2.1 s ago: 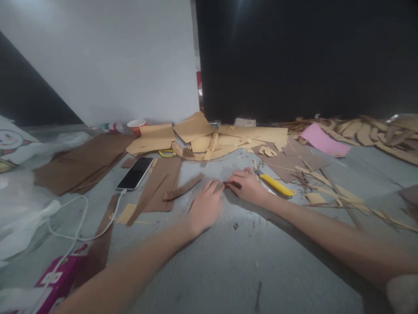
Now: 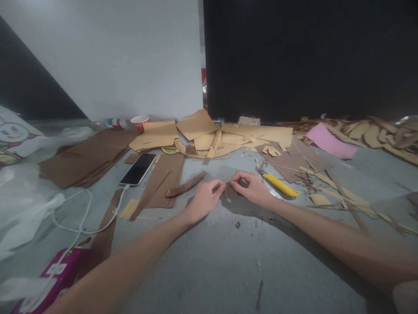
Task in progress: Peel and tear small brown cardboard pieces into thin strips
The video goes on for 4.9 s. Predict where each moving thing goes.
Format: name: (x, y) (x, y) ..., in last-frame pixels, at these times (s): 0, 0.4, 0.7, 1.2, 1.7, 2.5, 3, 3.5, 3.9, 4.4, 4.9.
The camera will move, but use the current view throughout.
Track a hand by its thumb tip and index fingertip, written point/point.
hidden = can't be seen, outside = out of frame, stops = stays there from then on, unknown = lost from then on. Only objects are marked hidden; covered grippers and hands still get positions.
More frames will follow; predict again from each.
left hand: (225, 186)/(226, 194) (223, 186)/(224, 190) (222, 190)/(228, 186) (218, 190)/(227, 183) (219, 191)/(227, 184) (216, 188)/(228, 183) (220, 190)/(225, 191) (221, 191)/(230, 187) (221, 191)/(231, 187) (221, 193)/(231, 193) (222, 194)/(234, 190)
right hand: (231, 182)/(234, 188) (228, 185)/(231, 190) (230, 183)/(233, 186) (231, 182)/(230, 186) (235, 187)/(236, 193) (228, 193)/(229, 188) (233, 189)/(232, 191) (234, 187)/(229, 189) (232, 185)/(233, 188) stops

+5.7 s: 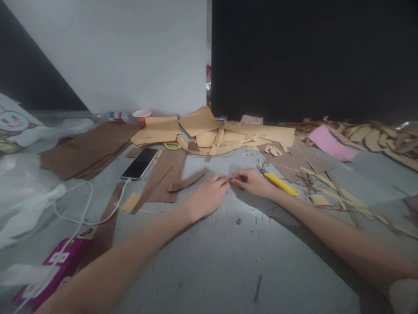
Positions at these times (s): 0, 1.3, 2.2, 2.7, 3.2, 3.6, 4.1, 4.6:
left hand: (223, 191)/(231, 188) (221, 193)/(232, 188) (221, 190)/(230, 187) (222, 189)/(233, 184) (227, 182)/(225, 188) (224, 177)/(222, 185) (226, 177)/(225, 182) (224, 175)/(222, 180)
right hand: (231, 180)/(236, 186) (232, 179)/(239, 186) (236, 184)/(245, 194) (238, 184)/(237, 187) (231, 183)/(230, 185) (233, 178)/(229, 181) (231, 180)/(225, 180) (229, 184)/(220, 184)

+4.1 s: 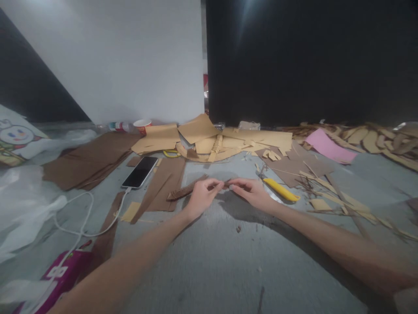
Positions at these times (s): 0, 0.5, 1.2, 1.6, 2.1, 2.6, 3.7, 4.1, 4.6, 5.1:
long curved brown cardboard strip: (187, 190) (187, 190) (187, 190) (187, 190) (187, 190) (187, 190) (187, 190) (186, 190) (199, 187) (204, 186)
left hand: (226, 183)/(225, 188) (224, 181)/(222, 186) (223, 181)/(221, 183) (224, 182)/(222, 185) (227, 187)/(225, 191) (228, 189)/(227, 195) (229, 191)/(227, 202) (213, 181)/(219, 174) (216, 186)/(219, 183) (222, 189)/(224, 187)
right hand: (232, 186)/(226, 186) (230, 189)/(220, 190) (229, 191)/(236, 199) (232, 181)/(229, 182) (228, 189)/(230, 197) (228, 192)/(231, 200) (230, 185)/(232, 194) (230, 182)/(232, 187) (232, 178)/(233, 183) (232, 177)/(233, 181)

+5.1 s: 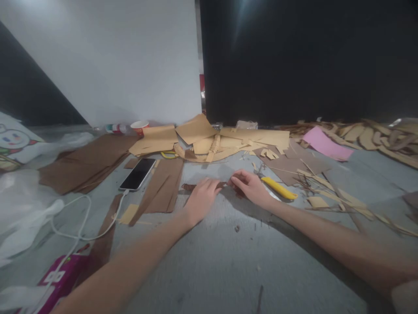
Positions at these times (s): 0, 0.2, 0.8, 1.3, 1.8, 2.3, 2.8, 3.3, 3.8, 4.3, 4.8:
long curved brown cardboard strip: (202, 187) (203, 187) (205, 188) (209, 187) stops
right hand: (231, 177)/(232, 181) (231, 178)/(232, 182) (229, 182)/(228, 185) (228, 186)/(229, 187) (230, 187)/(228, 180) (230, 187)/(228, 190) (230, 186)/(229, 187) (228, 186)/(226, 190) (228, 185)/(229, 187) (227, 189)/(227, 193) (227, 190)/(226, 195)

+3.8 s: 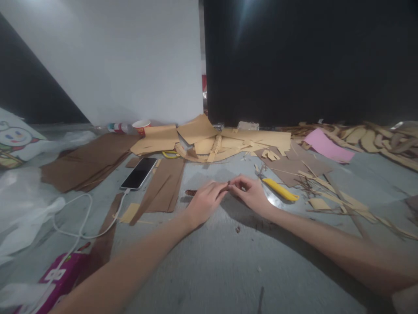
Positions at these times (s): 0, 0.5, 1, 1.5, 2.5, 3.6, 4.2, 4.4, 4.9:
left hand: (227, 193)/(230, 187) (227, 194)/(230, 187) (224, 190)/(228, 184) (222, 190)/(226, 183) (219, 187)/(223, 179) (224, 192)/(228, 187) (222, 191)/(227, 184) (222, 190)/(225, 184) (223, 192)/(228, 188)
right hand: (229, 185)/(230, 188) (228, 189)/(228, 193) (228, 191)/(227, 195) (233, 180)/(231, 184) (231, 187)/(225, 185) (232, 188)/(229, 189) (233, 192)/(228, 192) (232, 193)/(226, 190) (230, 191)/(227, 194)

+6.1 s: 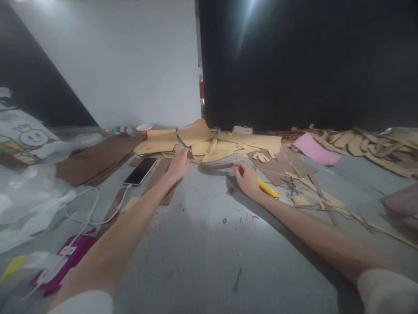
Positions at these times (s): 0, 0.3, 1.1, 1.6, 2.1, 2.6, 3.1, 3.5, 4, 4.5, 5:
short brown cardboard strip: (189, 155) (187, 153) (212, 177) (216, 181) (219, 181) (219, 182) (218, 183) (217, 183) (217, 182) (218, 182) (221, 184)
left hand: (186, 161)/(190, 151) (187, 162)/(192, 157) (216, 177)/(214, 180) (216, 177)/(217, 186) (218, 181)/(222, 190) (222, 186)/(220, 188) (223, 186)/(221, 191) (222, 186)/(219, 192) (221, 184)/(218, 193) (222, 184)/(217, 192) (217, 197)/(221, 187)
right hand: (235, 167)/(233, 167) (235, 170)/(232, 164) (224, 179)/(221, 174) (222, 188)/(219, 190) (223, 180)/(226, 184) (222, 181)/(223, 174) (222, 181)/(226, 186) (221, 181)/(229, 187) (223, 180)/(229, 188) (220, 183)/(226, 193) (222, 185)/(227, 189)

